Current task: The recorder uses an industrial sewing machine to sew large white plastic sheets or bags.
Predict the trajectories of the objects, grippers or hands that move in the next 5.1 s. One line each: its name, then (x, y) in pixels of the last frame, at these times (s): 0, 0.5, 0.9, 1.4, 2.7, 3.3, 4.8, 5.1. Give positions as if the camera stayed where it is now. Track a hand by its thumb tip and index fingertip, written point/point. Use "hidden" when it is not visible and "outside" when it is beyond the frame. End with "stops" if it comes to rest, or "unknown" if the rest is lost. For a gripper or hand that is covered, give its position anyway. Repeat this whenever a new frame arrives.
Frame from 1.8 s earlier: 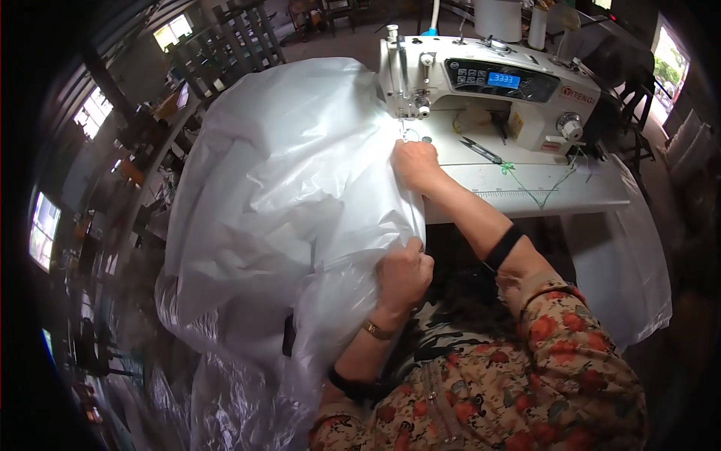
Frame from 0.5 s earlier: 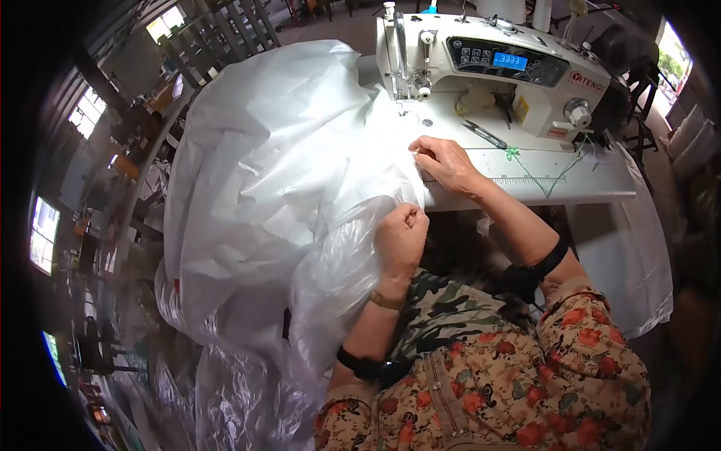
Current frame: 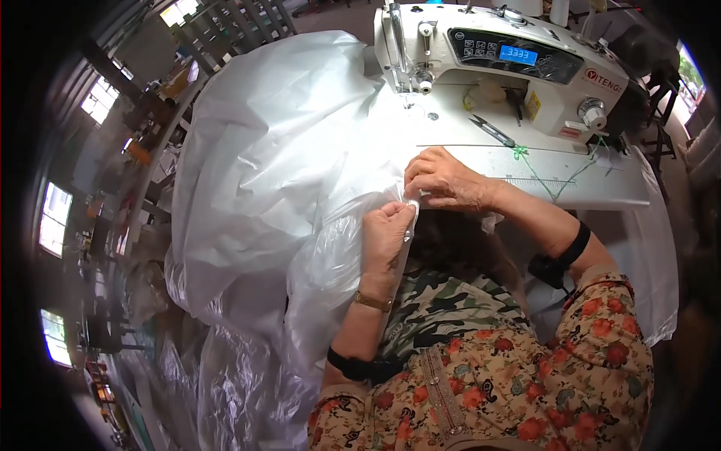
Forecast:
large white plastic bag with clear liner: (291, 186) (292, 189) (297, 191) (294, 184) (294, 163) (287, 162) (290, 163) (282, 173)
left hand: (412, 206)/(416, 210) (425, 227)/(399, 207) (414, 218)/(405, 195) (411, 217)/(405, 201) (413, 200)/(409, 198) (407, 142)/(401, 146) (399, 140)/(397, 145) (390, 137)/(390, 132)
right hand: (426, 204)/(413, 196) (421, 208)/(417, 204) (417, 208)/(417, 203) (406, 186)/(406, 180) (411, 143)/(415, 136) (415, 139)/(411, 135) (415, 137)/(411, 134) (416, 136)/(410, 129)

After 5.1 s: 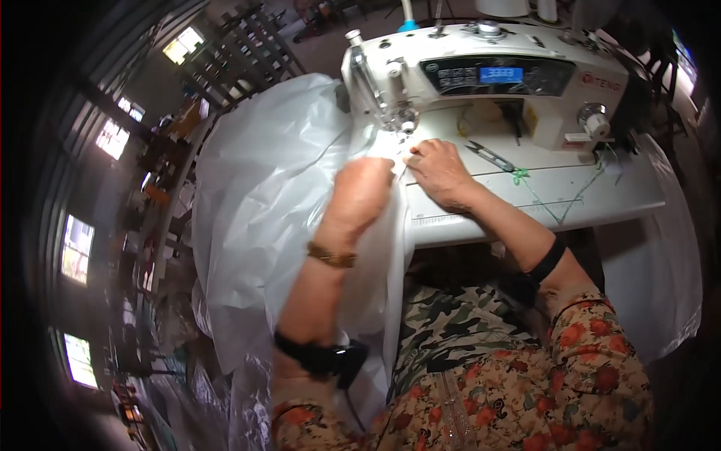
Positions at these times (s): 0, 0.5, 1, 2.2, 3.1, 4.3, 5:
large white plastic bag with clear liner: (287, 220) (314, 228) (293, 274) (299, 264) (290, 273) (309, 269) (274, 258)
left hand: (384, 177)/(385, 171) (287, 208)/(274, 210) (213, 363)/(220, 359) (386, 323)/(383, 313) (309, 368)/(303, 370) (374, 289)/(368, 280) (202, 314)/(197, 306)
right hand: (413, 169)/(408, 161) (416, 183)/(404, 177) (429, 174)/(424, 173) (413, 332)/(408, 329) (426, 355)/(428, 351) (462, 376)/(457, 376) (438, 346)/(436, 347)

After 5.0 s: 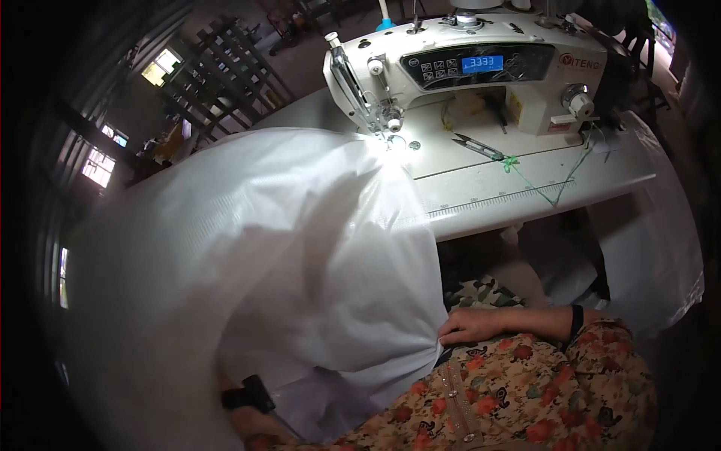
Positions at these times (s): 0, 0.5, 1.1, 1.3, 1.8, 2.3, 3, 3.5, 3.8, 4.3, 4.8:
large white plastic bag with clear liner: (270, 271) (299, 289) (300, 312) (298, 330) (309, 294) (316, 296) (316, 304) (317, 292) (318, 295) (317, 300) (315, 302)
left hand: (204, 334)/(198, 327) (280, 314)/(278, 306) (383, 327)/(394, 310) (456, 354)/(466, 335) (406, 331)/(397, 334) (390, 326)/(386, 341) (362, 291)/(340, 279) (325, 297)/(323, 280) (331, 298)/(331, 306) (408, 314)/(408, 309) (408, 313)/(412, 305)
right hand: (445, 342)/(443, 344) (466, 338)/(456, 335) (393, 140)/(392, 147) (384, 158)/(382, 168) (445, 357)/(440, 363) (432, 315)/(429, 314) (461, 346)/(480, 345) (455, 333)/(457, 337) (440, 338)/(446, 347) (432, 356)/(436, 354) (424, 374)/(426, 365)

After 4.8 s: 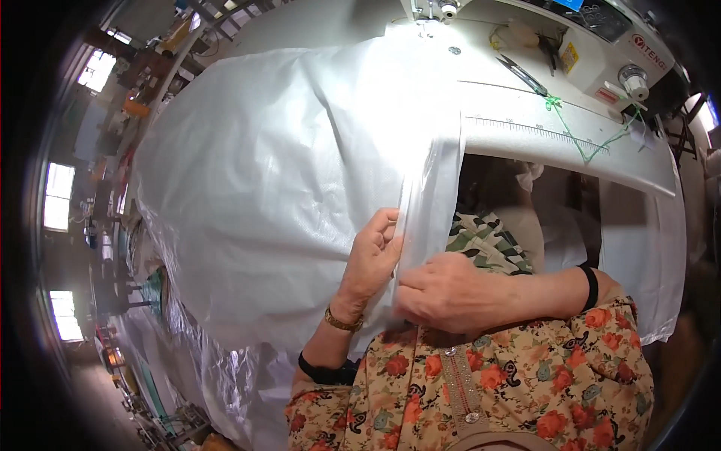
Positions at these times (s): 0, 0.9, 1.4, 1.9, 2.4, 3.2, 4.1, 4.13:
large white plastic bag with clear liner: (299, 197) (297, 179) (290, 187) (290, 179) (294, 159) (274, 178) stops
left hand: (406, 232)/(412, 224) (364, 202)/(366, 208) (403, 210)/(400, 218) (392, 208)/(403, 218) (363, 190)/(361, 198) (386, 210)/(381, 216) (434, 213)/(430, 211) (434, 212)/(430, 211)
right hand: (411, 309)/(415, 298) (437, 262)/(452, 249) (413, 269)/(429, 261) (390, 274)/(398, 265) (386, 173)/(391, 168) (436, 93)/(431, 98) (443, 49)/(449, 48) (442, 49)/(449, 48)

